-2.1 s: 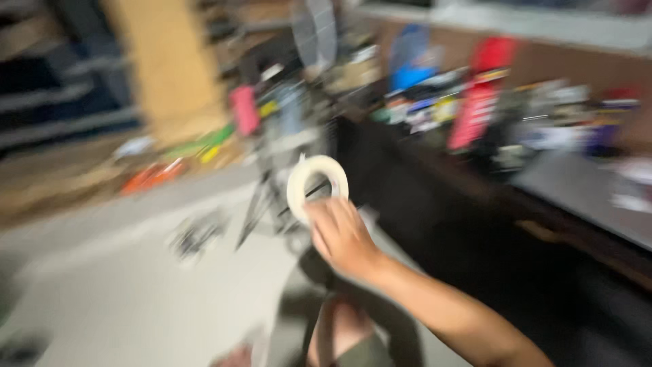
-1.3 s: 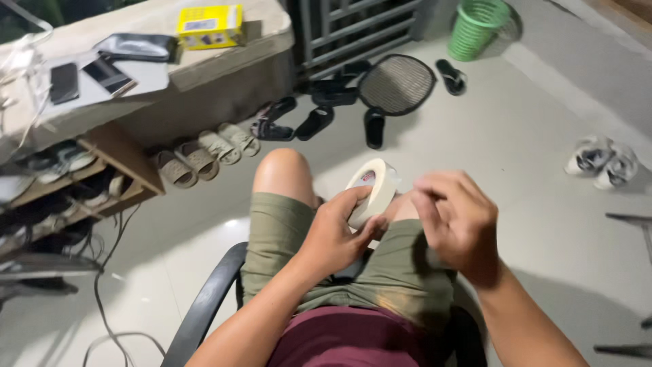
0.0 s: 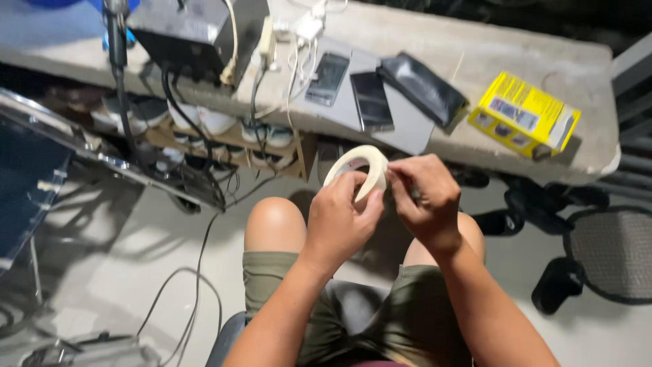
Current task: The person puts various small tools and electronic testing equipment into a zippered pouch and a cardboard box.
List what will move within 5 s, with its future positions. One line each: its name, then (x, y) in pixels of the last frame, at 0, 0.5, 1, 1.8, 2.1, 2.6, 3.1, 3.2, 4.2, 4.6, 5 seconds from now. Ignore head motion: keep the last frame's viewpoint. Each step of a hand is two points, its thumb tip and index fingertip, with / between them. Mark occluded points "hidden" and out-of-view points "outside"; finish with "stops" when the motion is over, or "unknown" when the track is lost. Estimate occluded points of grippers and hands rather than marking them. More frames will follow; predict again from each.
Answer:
roll of masking tape: (357, 175) (346, 179) (342, 205) (346, 187) (406, 109) (430, 120) stops
small piece of masking tape: hidden hidden hidden (387, 188) (465, 144) (430, 136) (236, 115) (200, 114) (100, 26) outside outside
left hand: (380, 193)/(369, 183) (375, 206)/(366, 188) (374, 234)/(365, 221) (380, 207)/(373, 195) (428, 145)/(425, 131) (400, 143)/(407, 123) (232, 118)/(230, 120) (194, 117)/(192, 119) (34, 53)/outside (50, 33)/outside (67, 42)/(46, 34)
right hand: (392, 167)/(389, 166) (388, 181)/(385, 177) (383, 210)/(381, 211) (397, 184)/(395, 181) (471, 147)/(472, 136) (437, 141)/(437, 127) (250, 118)/(248, 107) (211, 113)/(208, 103) (55, 25)/(41, 18) outside outside

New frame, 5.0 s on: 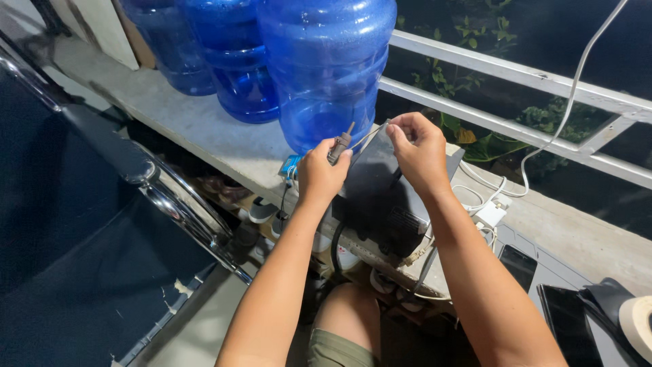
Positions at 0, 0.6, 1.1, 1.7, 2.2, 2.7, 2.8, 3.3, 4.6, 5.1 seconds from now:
small piece of masking tape: (387, 122) (359, 124) (346, 124) (346, 123) (346, 123) (347, 120) (346, 121) (346, 122) (359, 130) (359, 130)
beige power cord with plug: (367, 138) (367, 138) (367, 138) (367, 138) (367, 138) (367, 138) (367, 138) (367, 138) (440, 158) (467, 169)
left hand: (350, 152)/(334, 139) (336, 133)/(329, 130) (341, 125)/(341, 126) (345, 129)/(341, 128) (344, 128)/(347, 112) (345, 126)/(346, 121) (344, 126)/(344, 124) (343, 125)/(346, 126) (340, 248)/(344, 244) (321, 235)/(321, 227)
right hand: (393, 127)/(391, 123) (363, 123)/(361, 119) (354, 120)/(353, 117) (356, 118)/(353, 117) (353, 123)/(353, 125) (354, 120)/(351, 116) (353, 121)/(352, 119) (351, 124)/(352, 130) (442, 198)/(441, 185) (502, 207)/(487, 197)

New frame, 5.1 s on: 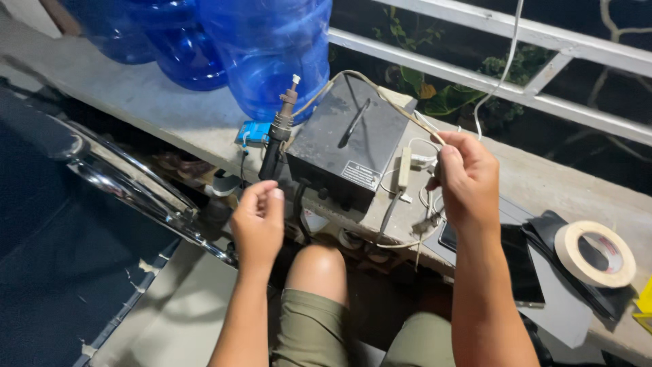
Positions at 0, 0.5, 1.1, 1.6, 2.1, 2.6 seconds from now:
beige power cord with plug: (392, 102) outside outside (494, 6) (421, 18) (393, 63)
left hand: (275, 194)/(276, 187) (334, 118)/(337, 92) outside (465, 10)/(476, 8) outside (351, 101)/(357, 116)
right hand: (445, 147)/(432, 140) (490, 64)/(494, 40) (457, 90)/(477, 62) (381, 99)/(378, 79) (388, 43)/(377, 43) (406, 41)/(401, 30)

